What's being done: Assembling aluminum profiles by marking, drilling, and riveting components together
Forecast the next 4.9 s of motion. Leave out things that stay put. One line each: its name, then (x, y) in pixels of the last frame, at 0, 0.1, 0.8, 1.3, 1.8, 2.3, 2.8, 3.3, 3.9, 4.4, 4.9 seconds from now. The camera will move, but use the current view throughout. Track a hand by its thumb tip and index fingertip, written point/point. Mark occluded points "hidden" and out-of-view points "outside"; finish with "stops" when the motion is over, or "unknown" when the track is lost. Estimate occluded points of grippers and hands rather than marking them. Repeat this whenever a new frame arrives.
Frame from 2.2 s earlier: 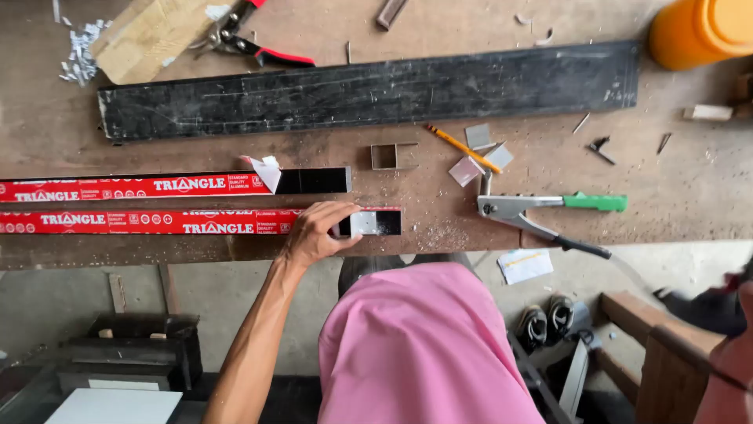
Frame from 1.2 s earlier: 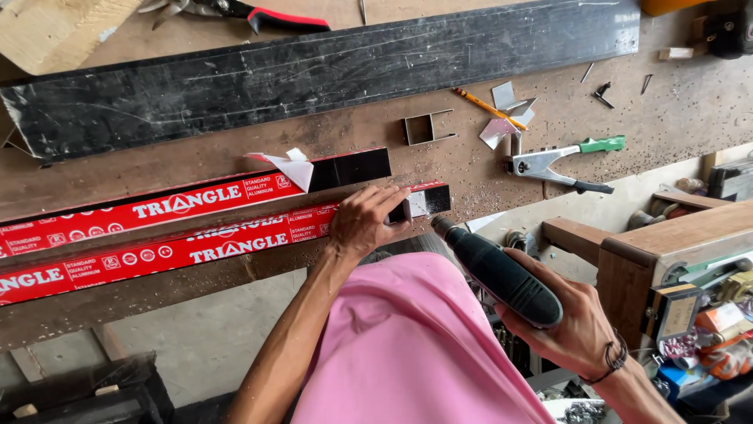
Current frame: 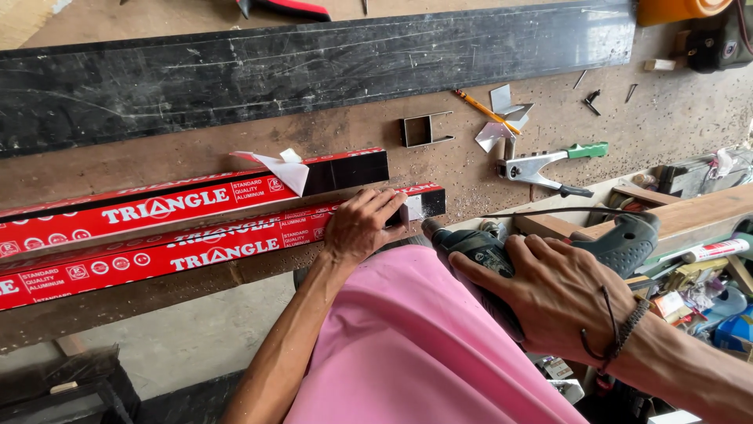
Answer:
dark green corded electric drill: (506, 269) (504, 270) (512, 273) (537, 274) (743, 236) (732, 135) (731, 148) (730, 166) stops
aluminum profile with red TRIANGLE film: (224, 247) (225, 247) (219, 248) (221, 249) (293, 245) (293, 245) (293, 245) (156, 274) (180, 260) stops
aluminum profile with red TRIANGLE film: (191, 203) (191, 203) (191, 203) (191, 203) (191, 203) (191, 203) (191, 203) (115, 238) (98, 237) (126, 265) (226, 262)
small silver angle bracket: (491, 135) (491, 135) (491, 135) (491, 135) (491, 135) (464, 137) (341, 155) (343, 116) (343, 116) (373, 115) (398, 187)
left hand: (410, 227)/(402, 195) (410, 227)/(402, 195) (410, 226)/(402, 194) (411, 222)/(404, 194) (461, 183)/(465, 160) (476, 127)/(487, 125) (371, 155)/(371, 138) (296, 212)/(285, 195) (330, 201)/(311, 159) (321, 261)/(314, 196) (405, 212)/(395, 169)
right hand: (485, 293)/(451, 254) (484, 294)/(454, 252) (498, 283)/(448, 267) (499, 298)/(469, 236) (660, 270)/(721, 224) (655, 141)/(706, 118) unknown

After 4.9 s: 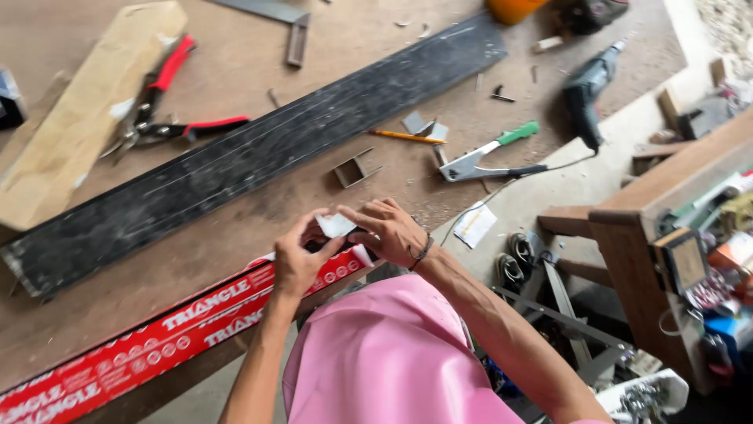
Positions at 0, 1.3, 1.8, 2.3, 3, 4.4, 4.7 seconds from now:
dark green corded electric drill: (587, 90) (581, 93) (582, 231) (377, 270) (355, 255) (330, 255) (330, 252)
aluminum profile with red TRIANGLE film: (188, 320) (172, 294) (133, 302) (131, 310) (140, 299) (151, 295) (151, 292)
left hand: (343, 241)/(324, 210) (334, 242)/(308, 208) (322, 236)/(309, 216) stops
right hand: (353, 230)/(350, 211) (563, 90)/(570, 99) (600, 249)/(580, 239) (409, 308)/(405, 250) (390, 292)/(378, 236) (374, 285)/(341, 232) (375, 291)/(344, 233)

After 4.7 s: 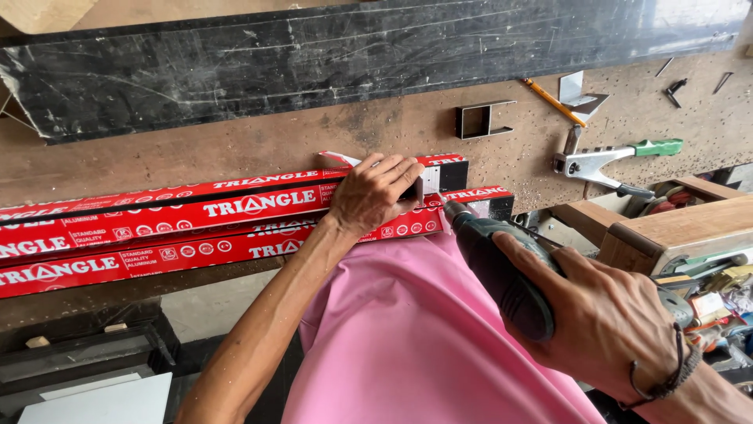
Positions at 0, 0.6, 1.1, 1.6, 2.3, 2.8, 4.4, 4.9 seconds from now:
dark green corded electric drill: (500, 266) (516, 257) (518, 255) (512, 255) (514, 259) (518, 258) (482, 238) (478, 236)
aluminum profile with red TRIANGLE film: (233, 205) (232, 203) (234, 200) (233, 197) (233, 194) (233, 192) (220, 193) (215, 190)
right hand: (514, 315)/(501, 232) (525, 296)/(512, 218) (526, 295)/(510, 219) (527, 304)/(505, 229) (524, 309)/(496, 248) (516, 300)/(488, 253) (505, 283)/(481, 221) (502, 286)/(479, 220)

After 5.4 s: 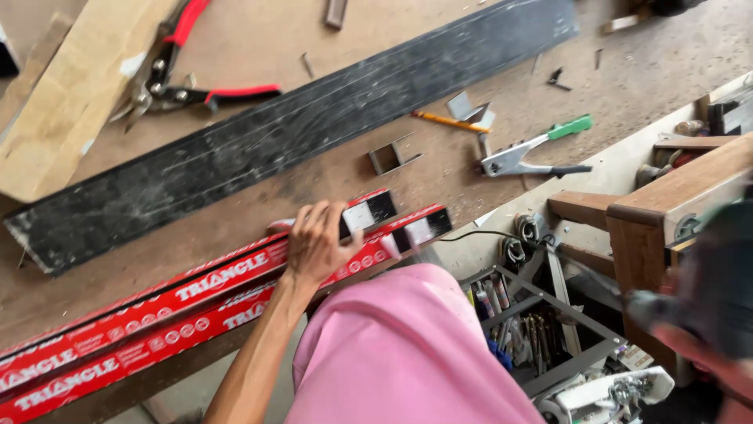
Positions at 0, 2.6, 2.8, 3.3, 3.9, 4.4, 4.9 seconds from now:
dark green corded electric drill: (712, 283) hidden (647, 87) stops
hand riveter with green and black handles: (524, 155) hidden (546, 243) (661, 225) (732, 203) (568, 163) (539, 177)
aluminum profile with red TRIANGLE film: (200, 286) (171, 290) stops
handful of silver blind rivets: hidden (3, 165) outside (295, 130) (464, 140) (436, 141) (436, 141)
left hand: (356, 230)/(346, 211) (21, 167)/(13, 170) outside (284, 113)/(289, 128) (463, 134)/(456, 130) (469, 125)/(464, 121) (559, 127)/(538, 98)

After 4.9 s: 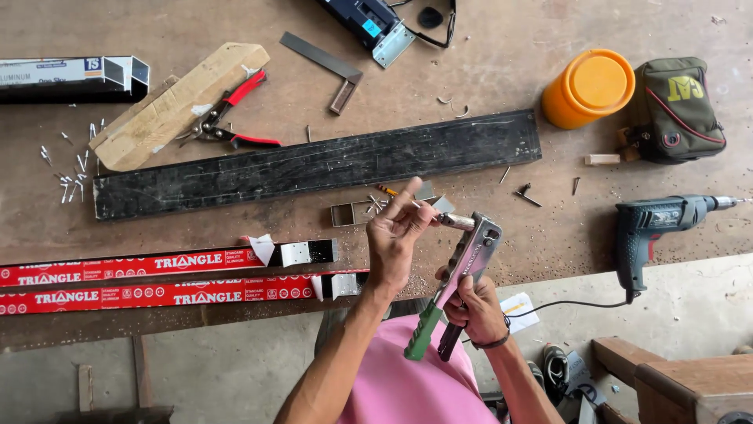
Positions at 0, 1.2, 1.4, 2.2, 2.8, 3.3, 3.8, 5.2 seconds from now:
hand riveter with green and black handles: (464, 269) (389, 271) (359, 276) (432, 328) (407, 321) (398, 307) (387, 302) (394, 297)
aluminum profile with red TRIANGLE film: (182, 293) (182, 293) (182, 293) (173, 300) (148, 295) stops
aluminum profile with red TRIANGLE film: (168, 263) (168, 263) (179, 262) (164, 259) (152, 261) (197, 258) (197, 252) (204, 244)
small silver angle bracket: (344, 284) (344, 284) (344, 284) (313, 288) (270, 284) hidden hidden hidden
small silver angle bracket: (295, 253) (295, 253) (298, 249) (301, 252) (301, 252) (356, 251) stops
left hand: (427, 210)/(420, 184) (296, 276)/(281, 213) (296, 268)/(297, 234) (233, 298)/(241, 275) (283, 268)/(290, 235) (343, 264)/(348, 235) (347, 262)/(351, 238) (347, 258)/(350, 236)
right hand: (467, 278)/(438, 277) (378, 297)/(397, 309) (359, 299)/(373, 304) (416, 350)/(428, 371) (390, 337)/(406, 350) (379, 329)/(397, 337) (374, 326)/(389, 330) (382, 313)/(401, 320)

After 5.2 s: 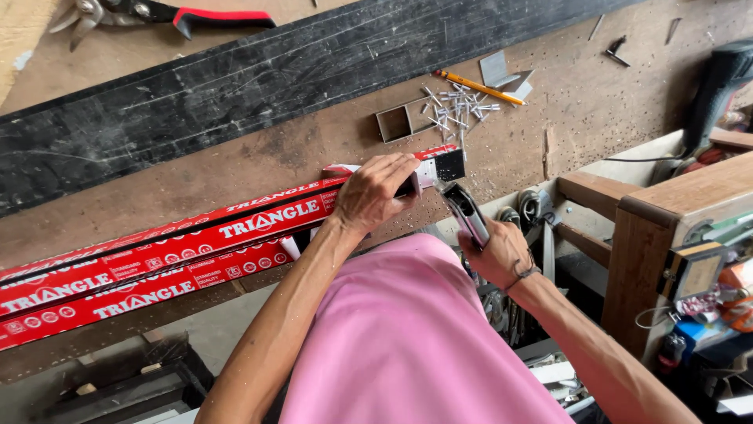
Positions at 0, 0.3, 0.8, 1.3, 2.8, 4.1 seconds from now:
hand riveter with green and black handles: (468, 219) (488, 239) (471, 225) (468, 219) (627, 197) (643, 123)
aluminum profile with red TRIANGLE film: (235, 230) (235, 230) (233, 230) (231, 226) (241, 254) (257, 251)
small silver angle bracket: (425, 173) (428, 175) (425, 175) (427, 172) (437, 183) (434, 183)
square aluminum offcut with two prongs: (399, 122) (399, 122) (399, 122) (399, 122) (399, 122) (451, 175)
left hand: (420, 192)/(421, 163) (418, 192)/(421, 163) (420, 192)/(421, 164) (418, 193)/(422, 164) (411, 164)/(409, 131) (438, 199)/(426, 158)
right hand: (460, 240)/(481, 242) (495, 278)/(501, 266) (459, 252)/(483, 247) (472, 256)/(487, 248) (614, 218)/(616, 220) (531, 187)/(545, 172)

